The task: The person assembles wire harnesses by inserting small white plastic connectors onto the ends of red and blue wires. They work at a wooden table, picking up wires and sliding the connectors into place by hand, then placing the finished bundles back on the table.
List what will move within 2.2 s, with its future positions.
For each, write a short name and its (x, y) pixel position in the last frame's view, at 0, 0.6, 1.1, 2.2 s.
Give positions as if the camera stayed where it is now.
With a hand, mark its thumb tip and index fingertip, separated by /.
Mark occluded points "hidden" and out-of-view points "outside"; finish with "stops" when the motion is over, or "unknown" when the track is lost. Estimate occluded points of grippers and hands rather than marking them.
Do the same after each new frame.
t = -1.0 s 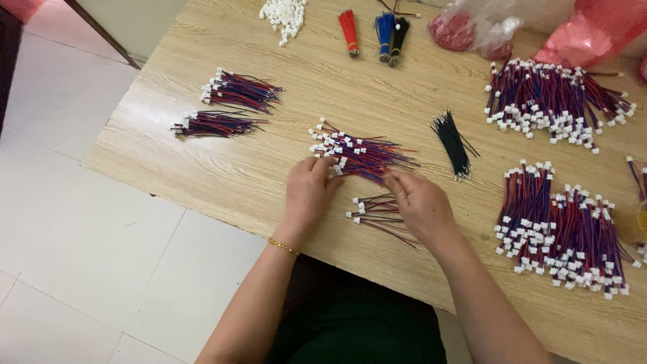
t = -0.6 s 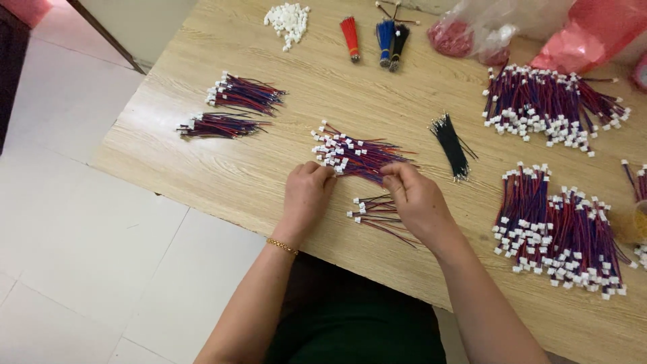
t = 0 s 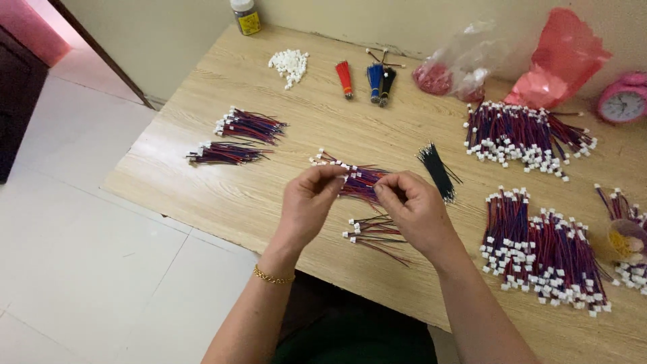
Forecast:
red and blue wire harness with white connector: (364, 179) (369, 193) (373, 201) (383, 223)
left hand: (342, 182)/(344, 170) (357, 195)/(360, 185) (361, 200)/(365, 191) (367, 226)/(363, 213)
right hand: (379, 188)/(379, 187) (376, 191)/(374, 196) (377, 199)/(378, 204) (427, 155)/(431, 161)

